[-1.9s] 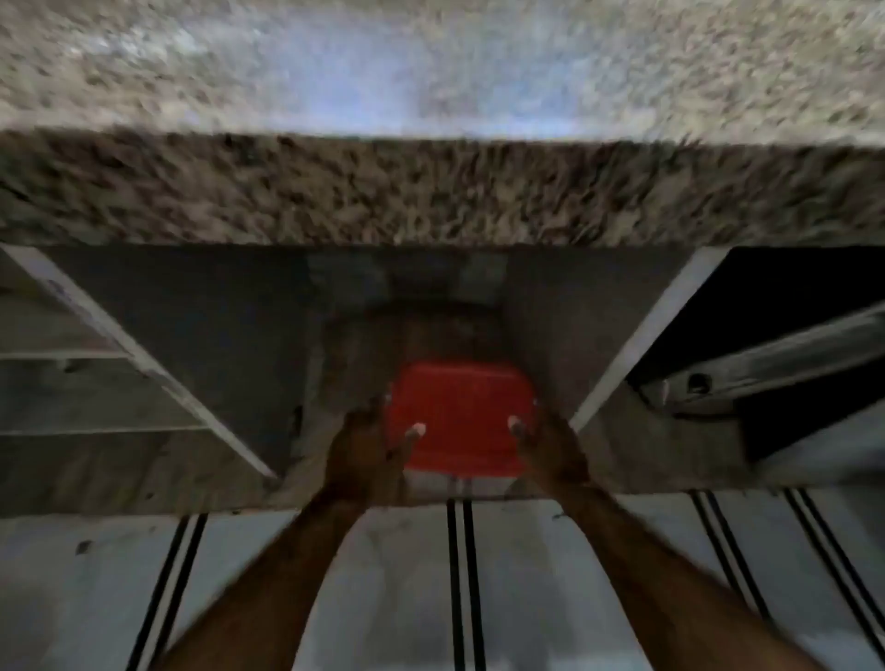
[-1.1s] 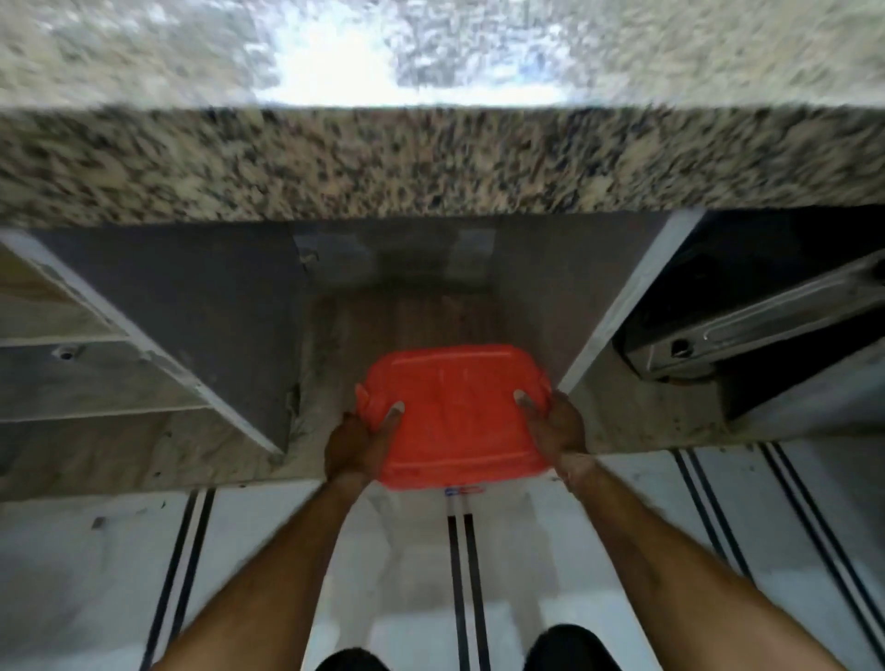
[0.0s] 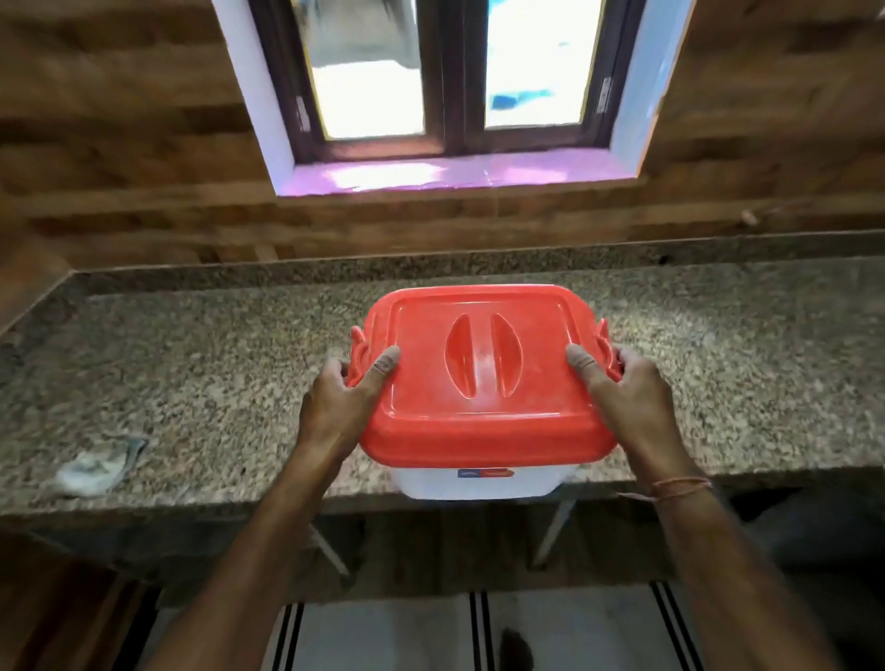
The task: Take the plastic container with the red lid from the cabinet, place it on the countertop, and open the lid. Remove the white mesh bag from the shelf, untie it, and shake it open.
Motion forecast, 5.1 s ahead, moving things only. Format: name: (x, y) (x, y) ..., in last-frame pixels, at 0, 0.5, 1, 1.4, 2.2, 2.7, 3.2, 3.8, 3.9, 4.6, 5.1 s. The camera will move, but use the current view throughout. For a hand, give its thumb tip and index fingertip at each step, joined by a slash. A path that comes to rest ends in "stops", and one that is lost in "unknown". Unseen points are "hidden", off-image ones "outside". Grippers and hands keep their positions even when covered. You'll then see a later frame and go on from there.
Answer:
translucent plastic container: (484, 473) (489, 368) (451, 320) stops
red plastic lid: (484, 367) (482, 293) (466, 289) (466, 289) (457, 306) (479, 289) (642, 316) (584, 399) (582, 404) (607, 405) (607, 405)
left hand: (392, 347)/(372, 370) (412, 268)/(405, 313) (378, 304)/(396, 332) (399, 275)/(396, 290) (394, 273)/(364, 275) (414, 240)/(376, 240) (576, 271)/(533, 257) (600, 289)/(543, 261) (600, 289)/(543, 260) (485, 276)/(438, 252) (164, 243)/(110, 213)
right hand: (572, 343)/(586, 347) (543, 279)/(554, 294) (536, 273)/(541, 289) (556, 272)/(543, 306) (530, 266)/(534, 270) (539, 254)/(562, 251) (710, 284)/(710, 290) (653, 356)/(673, 356) (654, 364)/(673, 361) (557, 241)/(563, 233) (232, 192)/(239, 182)

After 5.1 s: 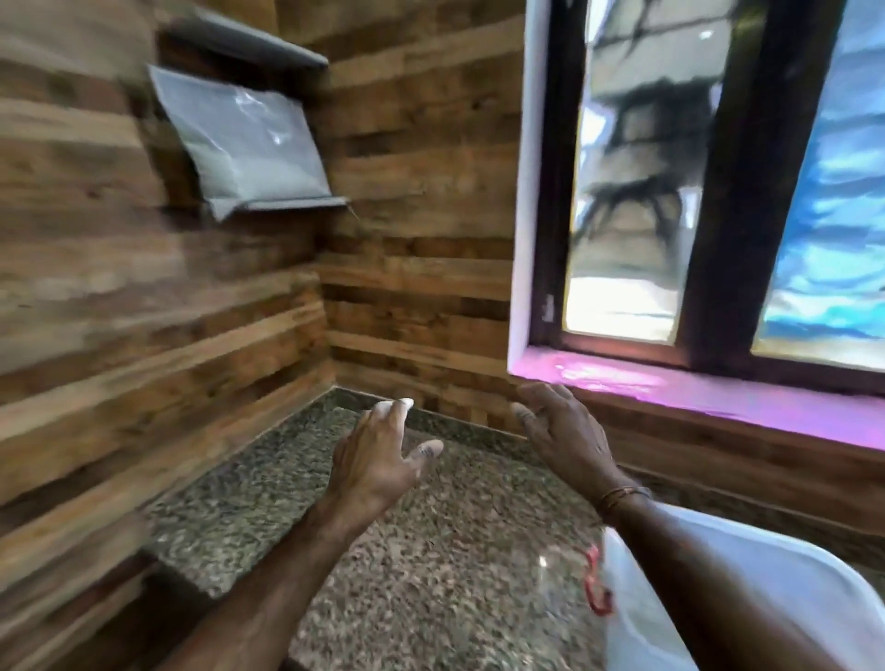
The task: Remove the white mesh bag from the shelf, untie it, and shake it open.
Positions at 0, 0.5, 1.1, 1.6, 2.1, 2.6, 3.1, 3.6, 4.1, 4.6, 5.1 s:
white mesh zipper bag: (246, 144) (246, 144) (236, 153) (238, 157) (269, 153) (399, 368) (453, 568) (458, 562) (433, 558) (402, 571) (405, 567)
left hand: (442, 438)/(410, 396) (298, 253)/(271, 229) (196, 92)/(167, 72) (189, 72)/(184, 78) (205, 62)/(197, 70) (351, 308)/(339, 317) (385, 539)/(359, 546) (349, 527)/(352, 525) (356, 563)/(358, 554) (359, 561)/(349, 563) (324, 538)/(311, 549)
right hand: (511, 406)/(516, 393) (367, 244)/(375, 245) (262, 112)/(267, 102) (258, 107)/(258, 92) (305, 98)/(324, 97) (457, 314)/(473, 320) (494, 517)/(506, 520) (377, 562)/(387, 547) (363, 543)/(373, 562) (427, 517)/(431, 527) (558, 500)/(554, 508)

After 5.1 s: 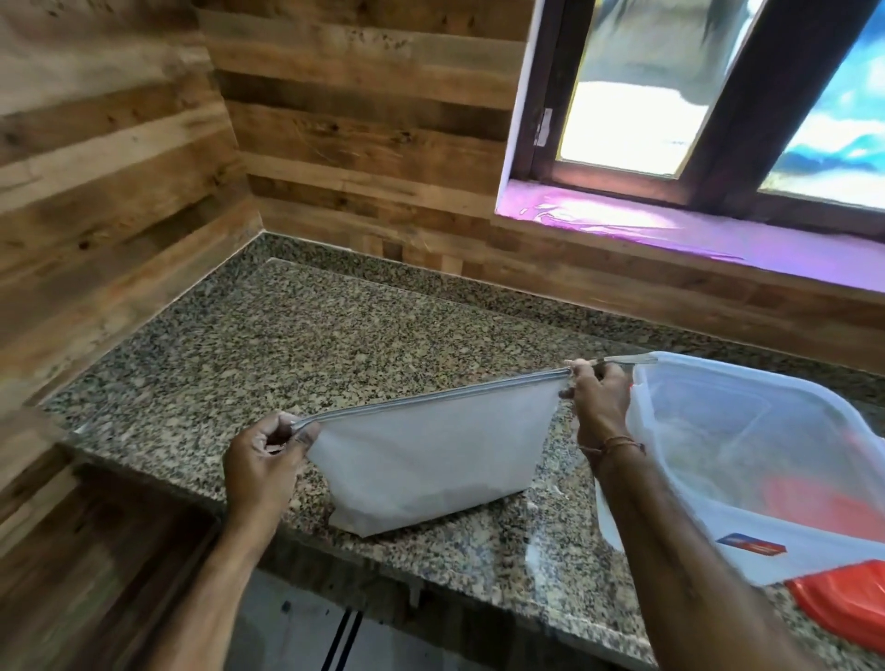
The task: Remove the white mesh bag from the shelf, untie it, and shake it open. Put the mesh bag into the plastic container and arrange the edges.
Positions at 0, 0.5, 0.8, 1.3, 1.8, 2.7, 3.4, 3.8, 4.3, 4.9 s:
white mesh zipper bag: (436, 454) (433, 445) (433, 451) (434, 456) (437, 475) (430, 499) (419, 507) (476, 358) (791, 342) (767, 412)
left hand: (317, 426)/(304, 441) (326, 441)/(322, 438) (325, 457)/(326, 449) (329, 450)/(335, 451) (341, 457)/(346, 457) (343, 458)/(355, 490) (364, 488)/(353, 478) (399, 341)/(393, 333) (734, 325)/(708, 308) (693, 376)/(663, 377)
right hand: (579, 359)/(575, 368) (543, 400)/(543, 407) (541, 420)/(538, 424) (556, 435)/(535, 453) (524, 457)/(521, 453) (500, 453)/(525, 477) (500, 473)/(502, 478) (580, 320)/(577, 322) outside outside/(872, 392)

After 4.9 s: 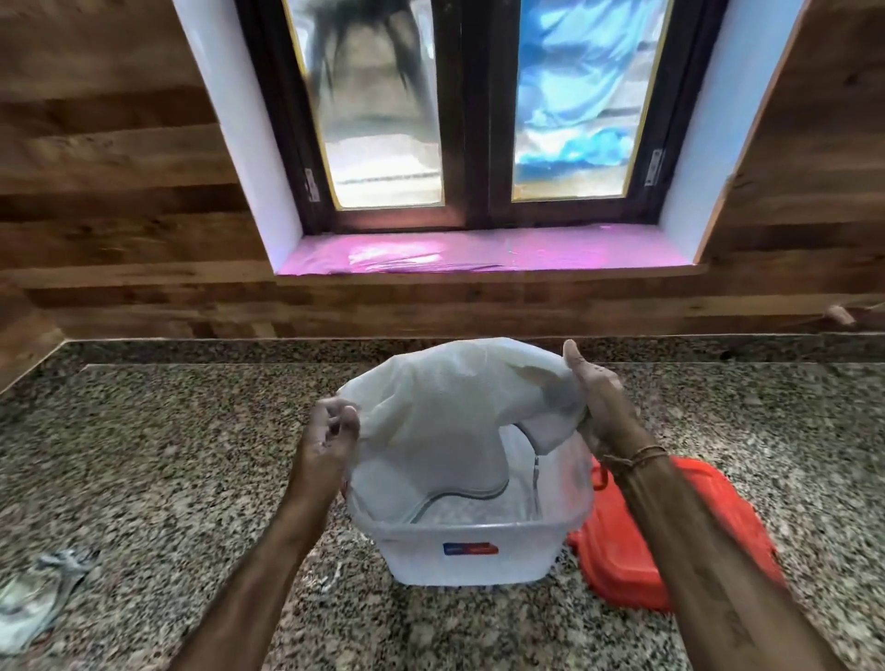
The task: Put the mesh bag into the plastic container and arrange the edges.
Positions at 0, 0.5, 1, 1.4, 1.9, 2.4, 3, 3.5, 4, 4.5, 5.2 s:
left hand: (362, 405)/(359, 409) (379, 397)/(376, 391) (357, 392)/(348, 388) (344, 390)/(331, 385) (374, 390)/(331, 367) (494, 432)/(432, 334) (432, 437)/(396, 370) (520, 327)/(489, 330) (456, 300)/(451, 330) (471, 292)/(464, 286) (473, 280)/(472, 303)
right hand: (564, 340)/(551, 373) (547, 382)/(540, 393) (527, 370)/(533, 363) (536, 348)/(544, 342) (530, 353)/(537, 341) (541, 350)/(549, 342) (532, 334)/(539, 332) (513, 315)/(516, 327) (542, 386)/(547, 397) (533, 389)/(554, 403) (537, 415)/(554, 413)

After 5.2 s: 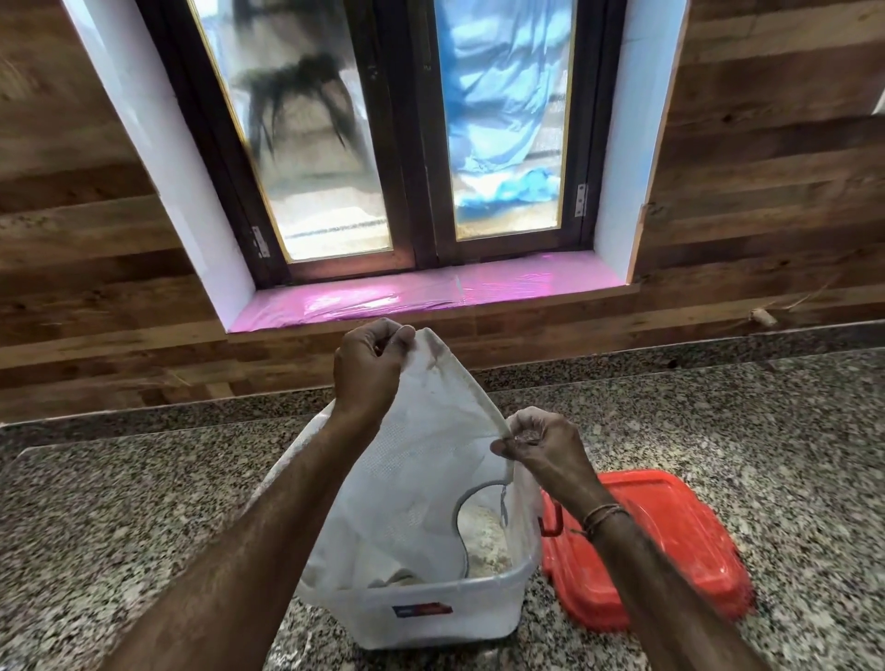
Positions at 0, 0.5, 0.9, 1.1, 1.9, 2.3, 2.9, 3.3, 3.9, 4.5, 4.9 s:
white mesh zipper bag: (404, 463) (401, 477) (400, 468) (397, 494) (389, 469) (377, 469) (375, 468) (383, 465) (395, 441) (402, 449) (409, 445)
left hand: (409, 325)/(412, 346) (444, 349)/(441, 365) (401, 409)/(371, 417) (419, 411)/(386, 413) (323, 422)/(298, 422) (292, 435)/(283, 426) (305, 452)/(293, 413) (322, 445)/(312, 439) (314, 441)/(301, 415) (333, 488)/(298, 464) (329, 485)/(301, 458)
right hand: (488, 448)/(505, 444) (488, 426)/(499, 437) (470, 395)/(500, 351) (424, 401)/(428, 384) (405, 382)/(421, 385) (366, 379)/(378, 380) (370, 375)/(384, 379) (424, 410)/(452, 379) (484, 368)/(503, 349) (505, 407)/(509, 403) (512, 412)/(514, 406)

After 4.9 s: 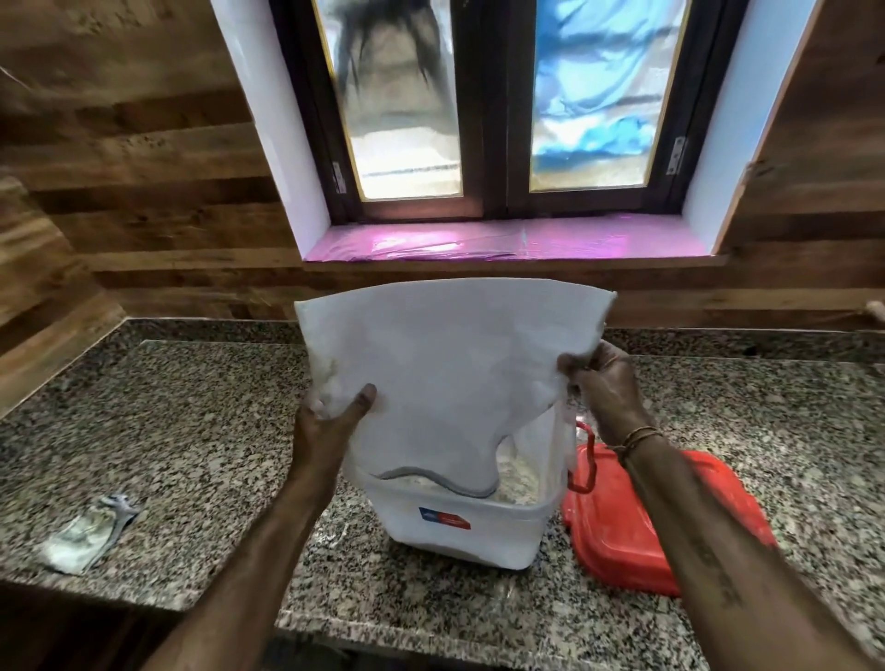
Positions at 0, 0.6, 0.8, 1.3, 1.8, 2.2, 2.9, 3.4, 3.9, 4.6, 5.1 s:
white mesh zipper bag: (449, 376) (460, 381) (463, 383) (460, 375) (459, 377) (459, 381) (455, 381) (460, 356) (464, 362) (455, 345) (301, 355)
left hand: (374, 397)/(352, 370) (376, 388)/(358, 376) (402, 432)/(384, 407) (391, 413)/(359, 395) (378, 416)/(379, 401) (375, 415)/(367, 404) (371, 410)/(365, 402) (371, 392)/(368, 380) (383, 382)/(380, 373) (373, 351)/(380, 343) (234, 373)/(243, 367)
right hand: (554, 364)/(558, 358) (543, 381)/(553, 371) (545, 374)/(560, 368) (548, 363)/(563, 351) (558, 353)/(561, 343) (569, 352)/(564, 358) (577, 362)/(568, 366) (566, 362)/(562, 366) (553, 390)/(552, 373) (549, 325)/(552, 333) (372, 329)/(372, 337)

